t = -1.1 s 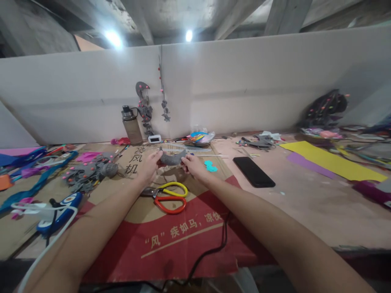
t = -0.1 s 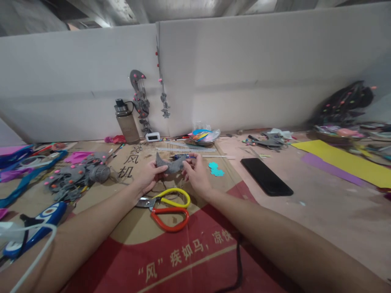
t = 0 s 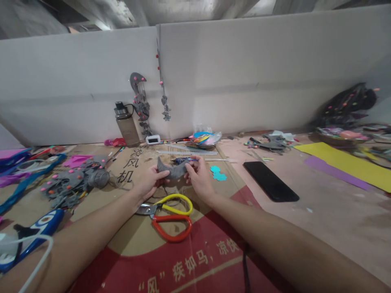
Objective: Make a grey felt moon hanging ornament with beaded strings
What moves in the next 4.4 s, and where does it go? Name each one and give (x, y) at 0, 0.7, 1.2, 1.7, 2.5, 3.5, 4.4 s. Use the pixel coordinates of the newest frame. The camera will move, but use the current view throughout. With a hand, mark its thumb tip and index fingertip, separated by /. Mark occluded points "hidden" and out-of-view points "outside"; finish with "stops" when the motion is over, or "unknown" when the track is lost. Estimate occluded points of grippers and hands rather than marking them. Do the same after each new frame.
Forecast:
grey felt crescent moon: (173, 172) (174, 171) (174, 171) (173, 171) (173, 169) (142, 156) (149, 162)
scissors with red and yellow handles: (159, 212) (159, 212) (159, 212) (159, 212) (159, 212) (159, 212) (236, 173)
left hand: (171, 171)/(169, 167) (172, 173)/(171, 168) (172, 173)/(172, 168) (170, 171)/(169, 164) (170, 171)/(169, 163) (142, 155)/(139, 151) (146, 162)/(144, 158)
right hand: (186, 163)/(190, 158) (187, 160)/(190, 159) (187, 161)/(190, 160) (191, 159)/(191, 159) (185, 164)/(188, 156) (167, 203)/(167, 195) (235, 177)/(238, 173)

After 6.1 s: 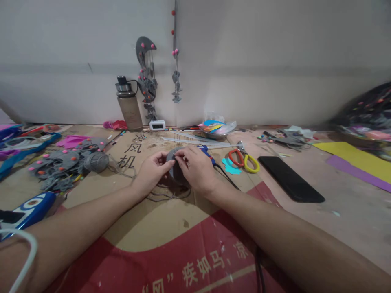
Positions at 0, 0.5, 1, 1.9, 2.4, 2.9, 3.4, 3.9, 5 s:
grey felt crescent moon: (172, 158) (171, 155) (172, 153) (175, 155) (174, 155) (173, 156) (172, 160) (172, 163) (158, 150)
left hand: (176, 160)/(174, 160) (173, 158)/(171, 157) (172, 157)/(170, 156) (177, 163)/(171, 164) (175, 159)/(167, 164) (172, 160)/(170, 161) (173, 162)/(171, 160) (174, 162)/(171, 163) (159, 153)/(158, 148)
right hand: (179, 156)/(176, 158) (181, 155)/(179, 157) (181, 152)/(188, 148) (177, 156)/(177, 154) (177, 156)/(177, 154) (181, 151)/(179, 150) (175, 159)/(173, 159) (176, 159)/(174, 160) (214, 138)/(212, 142)

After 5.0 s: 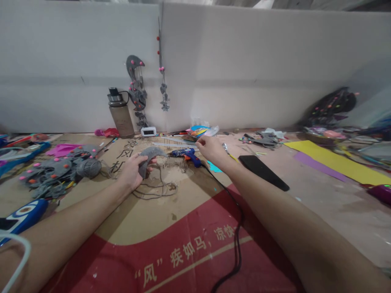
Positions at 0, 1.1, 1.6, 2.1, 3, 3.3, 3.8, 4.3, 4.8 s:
scissors with red and yellow handles: (230, 153) (236, 156) (257, 144) (175, 156) (170, 171) (172, 168) stops
right hand: (199, 141)/(198, 145) (232, 155)/(241, 156) (245, 145)/(242, 147) (176, 160)/(172, 140) (173, 178)/(166, 159) (174, 175)/(169, 158) (176, 173)/(173, 159) (178, 172)/(173, 159) (180, 171)/(173, 158)

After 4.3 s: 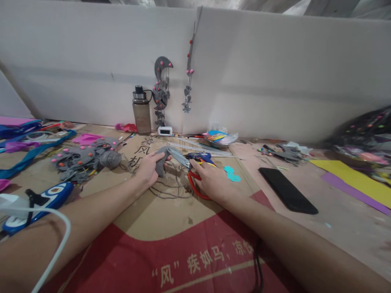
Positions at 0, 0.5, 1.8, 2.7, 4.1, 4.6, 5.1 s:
grey felt crescent moon: (163, 153) (162, 154) (165, 156) (167, 159) (183, 152) (162, 145) (163, 145)
scissors with red and yellow handles: (191, 168) (191, 167) (197, 162) (203, 166) (210, 158) (197, 169) (197, 170)
left hand: (166, 154)/(166, 151) (164, 154)/(167, 152) (168, 156)/(168, 155) (168, 158)/(168, 157) (189, 163)/(185, 166) (168, 153)/(163, 154) (168, 154)/(163, 154)
right hand: (195, 175)/(191, 160) (197, 174)/(190, 160) (204, 168)/(196, 155) (208, 168)/(198, 157) (198, 160)/(203, 150) (198, 175)/(195, 162) (200, 176)/(196, 162)

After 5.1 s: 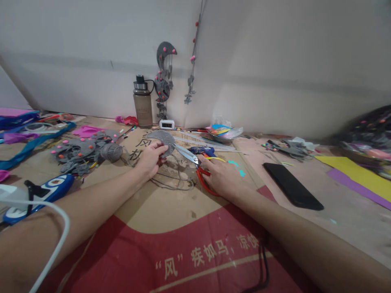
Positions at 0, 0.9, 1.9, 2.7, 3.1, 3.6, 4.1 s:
right hand: (202, 170)/(198, 156) (208, 171)/(198, 156) (204, 170)/(198, 156) (204, 169)/(198, 156) (204, 171)/(199, 156) (210, 171)/(199, 157) (204, 169)/(199, 156)

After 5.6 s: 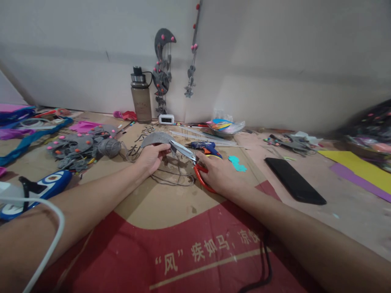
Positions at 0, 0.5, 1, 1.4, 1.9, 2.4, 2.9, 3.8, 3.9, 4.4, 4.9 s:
scissors with red and yellow handles: (197, 161) (200, 157) (193, 163) (197, 151) (198, 161) (197, 161) (196, 163) (196, 164) (196, 164) (198, 164) (197, 161)
right hand: (199, 167)/(195, 154) (200, 164)/(195, 149) (193, 167)/(188, 154) (197, 160)/(193, 144) (199, 168)/(197, 154) stops

